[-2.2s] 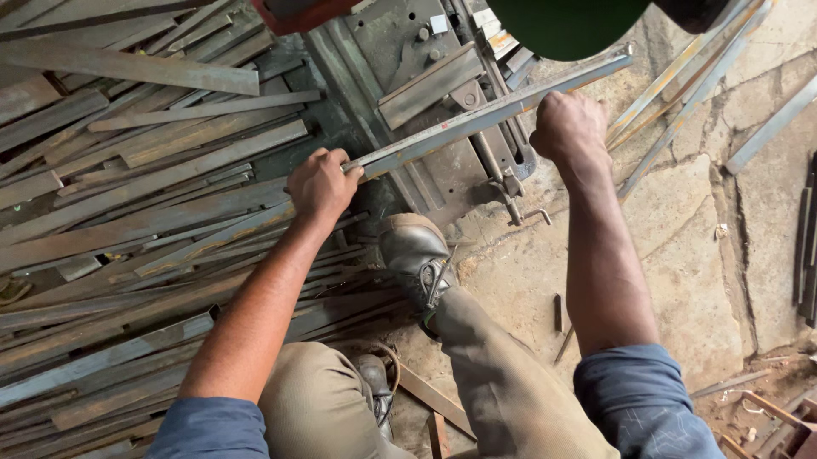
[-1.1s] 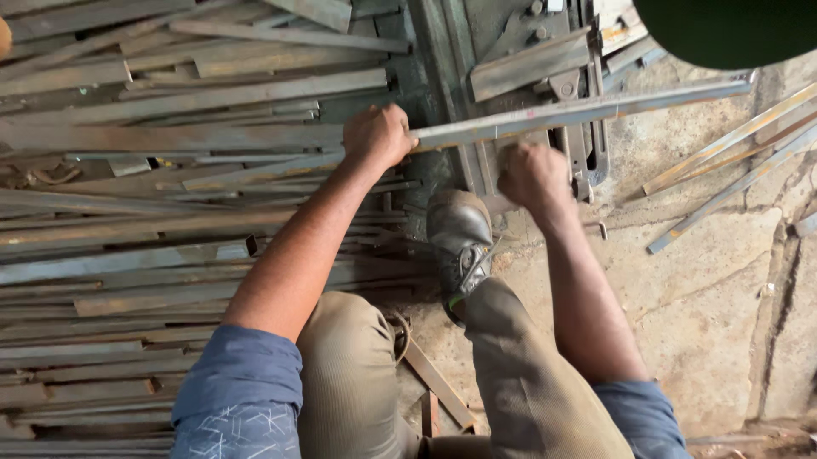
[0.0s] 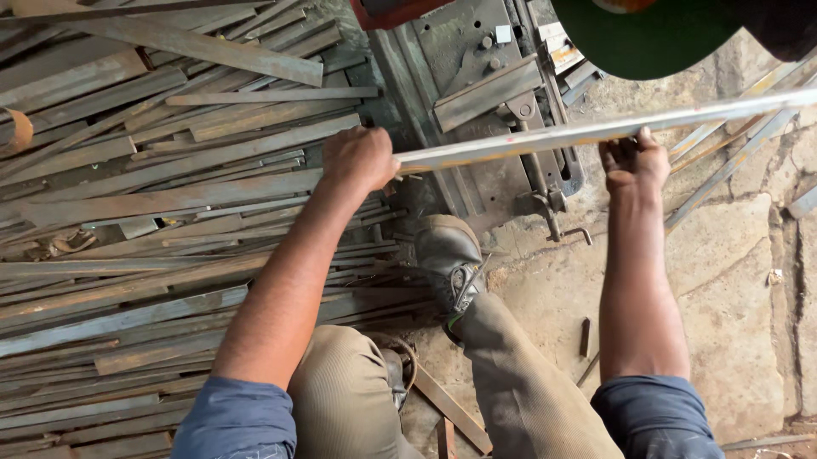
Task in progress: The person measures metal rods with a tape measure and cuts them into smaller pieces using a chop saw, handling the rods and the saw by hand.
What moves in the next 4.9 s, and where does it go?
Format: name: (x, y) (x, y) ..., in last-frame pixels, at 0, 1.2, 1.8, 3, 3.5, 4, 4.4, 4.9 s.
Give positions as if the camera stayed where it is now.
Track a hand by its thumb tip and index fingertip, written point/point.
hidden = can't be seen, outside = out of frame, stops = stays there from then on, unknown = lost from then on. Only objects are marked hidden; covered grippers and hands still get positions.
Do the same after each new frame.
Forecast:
rusty flat steel bar: (613, 131) (577, 142) (575, 143) (517, 150) (529, 149) (595, 139) stops
green and white tape measure: (377, 161) (346, 161) (345, 161) (330, 165) (334, 163) (325, 158) stops
left hand: (395, 163)/(379, 153) (346, 165)/(343, 155) (345, 166)/(339, 159) (324, 166)/(340, 164) (335, 162)/(331, 155) (351, 167)/(342, 160) (350, 167)/(339, 159) (346, 164)/(335, 158)
right hand: (650, 135)/(637, 130) (468, 163)/(470, 152) (477, 156)/(480, 152) (368, 174)/(370, 167) (384, 217)/(390, 219) (591, 150)/(591, 144) (597, 147)/(599, 141) (579, 140)/(577, 139)

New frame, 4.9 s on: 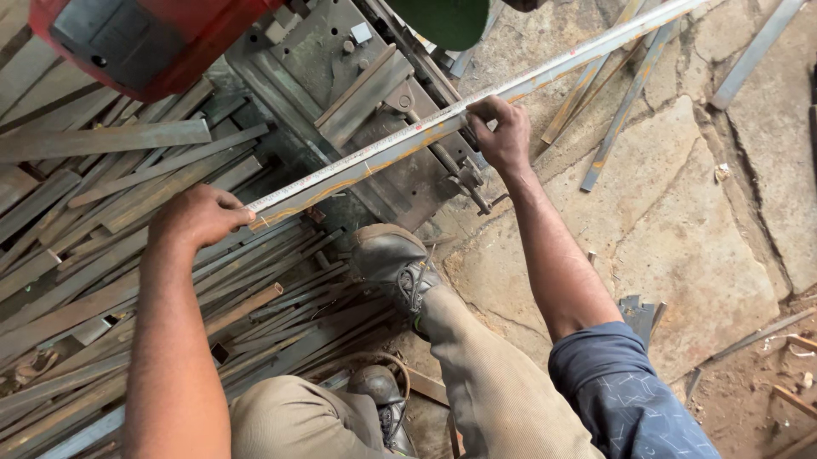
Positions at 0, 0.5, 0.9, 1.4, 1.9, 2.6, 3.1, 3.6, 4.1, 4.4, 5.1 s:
rusty flat steel bar: (483, 112) (480, 110) (494, 105) (479, 109) (802, 115) (761, 145) (227, 209) (225, 209) (194, 224) stops
green and white tape measure: (227, 214) (215, 209) (259, 209) (305, 219) (359, 231) stops
red chop saw: (287, 23) (287, 23) (287, 23) (287, 23) (287, 23) (287, 23) (287, 23) (287, 23) outside (326, 5) (330, 1)
left hand: (249, 216)/(239, 214) (263, 209)/(243, 202) (310, 206)/(282, 210) (411, 248)/(396, 221) (400, 273)/(389, 217) (473, 289)/(478, 220) (203, 229)/(206, 211) (194, 247)/(187, 232) (167, 262)/(157, 251) stops
right hand: (471, 113)/(469, 114) (473, 150)/(466, 167) (497, 130)/(490, 126) (463, 126)/(451, 112) outside outside (326, 184)/(315, 170) outside outside (421, 127)/outside (429, 107)/outside

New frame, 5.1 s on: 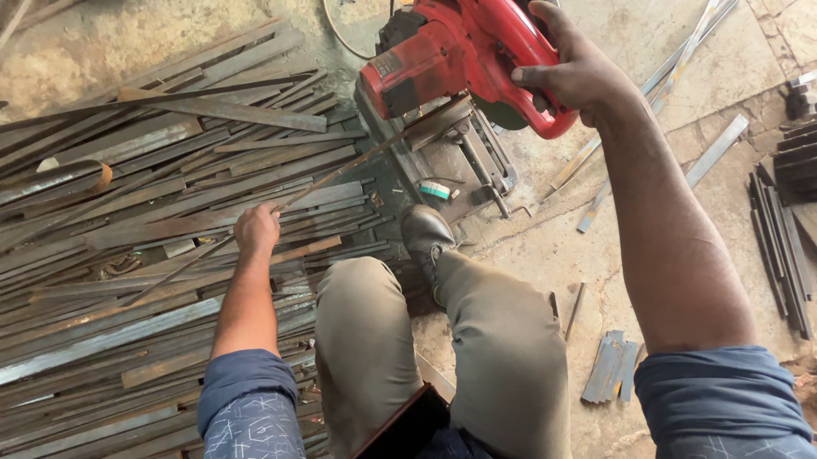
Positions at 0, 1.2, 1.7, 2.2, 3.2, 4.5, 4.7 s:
rusty flat steel bar: (306, 191) (299, 194) (293, 193) (297, 194) (333, 173) (327, 173) (316, 177)
left hand: (277, 213)/(276, 206) (270, 207)/(271, 208) (276, 209)/(274, 211) (279, 209)/(276, 203) (327, 186)/(316, 177) (321, 184)/(314, 187) (298, 187)/(297, 188)
right hand: (519, 79)/(533, 5) (520, 109)/(534, 43) (525, 119)/(537, 55) (518, 77)/(533, 46) (509, 81)/(514, 12) (509, 88)/(515, 16) (512, 92)/(518, 21)

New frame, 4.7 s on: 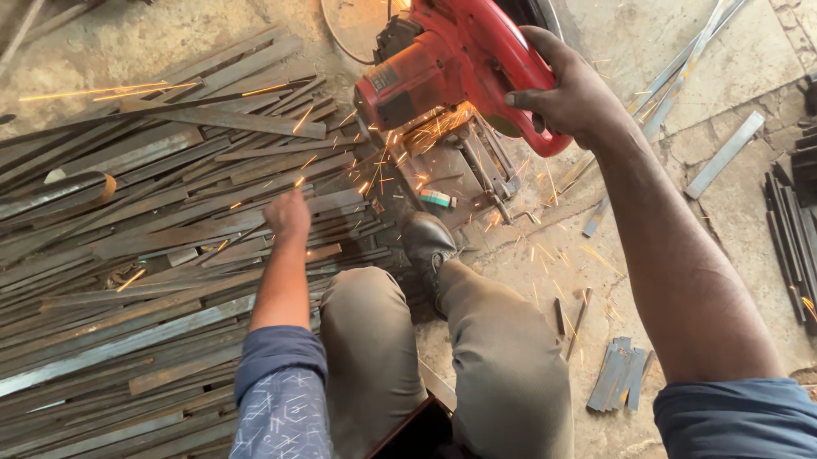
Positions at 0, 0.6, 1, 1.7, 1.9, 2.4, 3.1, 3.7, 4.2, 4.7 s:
rusty flat steel bar: (317, 186) (316, 193) (315, 193) (317, 190) (323, 183) (365, 161) stops
red chop saw: (462, 69) (462, 77) (460, 82) (465, 89) (462, 71) (461, 56) (460, 67) (462, 71) (462, 72) (466, 78)
left hand: (299, 196)/(298, 197) (250, 224)/(250, 229) (250, 221)/(249, 228) (249, 224)/(250, 228) (259, 227)/(248, 227) (317, 191)/(309, 193) (328, 190)/(319, 190) (320, 185)/(321, 189) stops
right hand: (510, 105)/(515, 31) (509, 120)/(524, 45) (508, 131)/(526, 56) (510, 138)/(529, 77) (520, 65)/(531, 49) (500, 64)/(496, 23) (503, 90)/(519, 17) (506, 96)/(522, 25) (507, 114)/(517, 49) (509, 128)/(521, 62)

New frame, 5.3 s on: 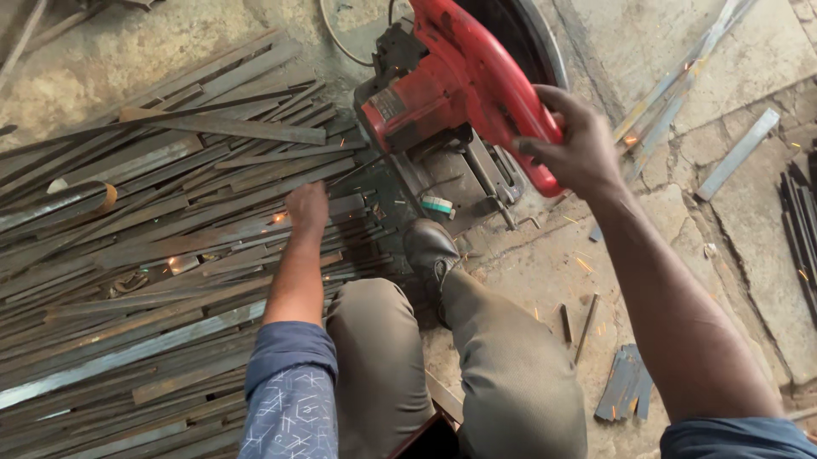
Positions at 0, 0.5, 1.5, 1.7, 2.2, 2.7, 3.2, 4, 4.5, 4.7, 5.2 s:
rusty flat steel bar: (359, 170) (411, 145) (391, 152) (390, 154) (393, 153) (392, 153) (387, 153) (373, 158) (417, 126) (430, 123) (442, 133)
red chop saw: (466, 92) (449, 55) (459, 73) (456, 73) (459, 75) (464, 80) (464, 84) (461, 89) (452, 58) (448, 44) (456, 58)
left hand: (324, 191)/(319, 193) (375, 174)/(368, 162) (362, 179)/(349, 171) (361, 176)/(348, 169) (359, 177)/(355, 174) (359, 161)/(354, 163) (357, 163)/(356, 164) (346, 174)/(344, 168) (379, 153)/(371, 147) (404, 144)/(394, 124) (380, 113)/(387, 99)
right hand: (515, 142)/(527, 86) (471, 5)/(498, 5) (503, 106)/(518, 17) (502, 111)/(519, 21) (508, 114)/(529, 24) (517, 127)/(536, 46) (517, 137)/(542, 57) (513, 132)/(537, 75) unknown

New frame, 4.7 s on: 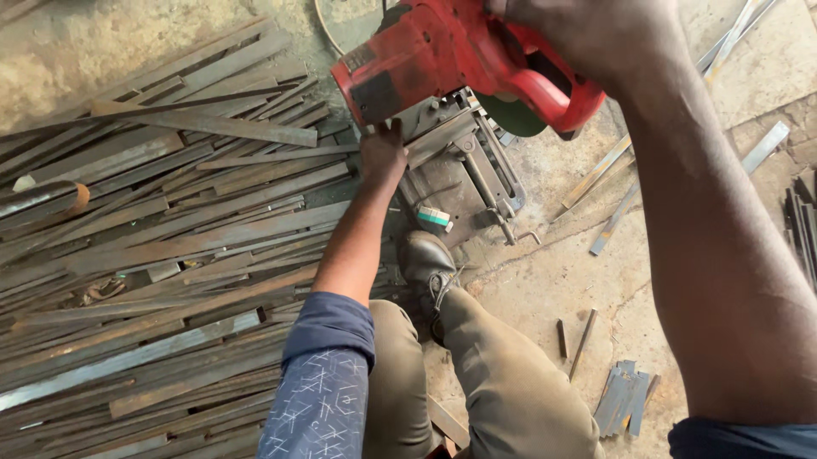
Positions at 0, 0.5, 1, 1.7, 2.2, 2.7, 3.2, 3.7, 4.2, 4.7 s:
rusty flat steel bar: (434, 131) (445, 142) (446, 147) (441, 150) hidden hidden hidden (452, 151) (505, 188) (563, 132)
red chop saw: (462, 57) (469, 71) (471, 81) (472, 86) (468, 93) (473, 90) (486, 72) (465, 25) (431, 44) (431, 44)
left hand: (406, 152)/(396, 130) (382, 118)/(389, 103) (383, 118)/(393, 101) (385, 116)/(392, 102) (385, 118)/(390, 107) (422, 128)/(418, 121) (421, 137)/(419, 134) (440, 159)/(436, 157) (487, 196)/(489, 190) (369, 210)/(374, 210)
right hand: (505, 9)/outside (517, 99)/(534, 0) (526, 125)/(545, 35) (529, 135)/(552, 48) (529, 152)/(552, 74) (538, 165)/(557, 91) (558, 113)/(593, 70) (605, 17)/(643, 0) (513, 178)/(525, 161) (567, 195)/(601, 182)

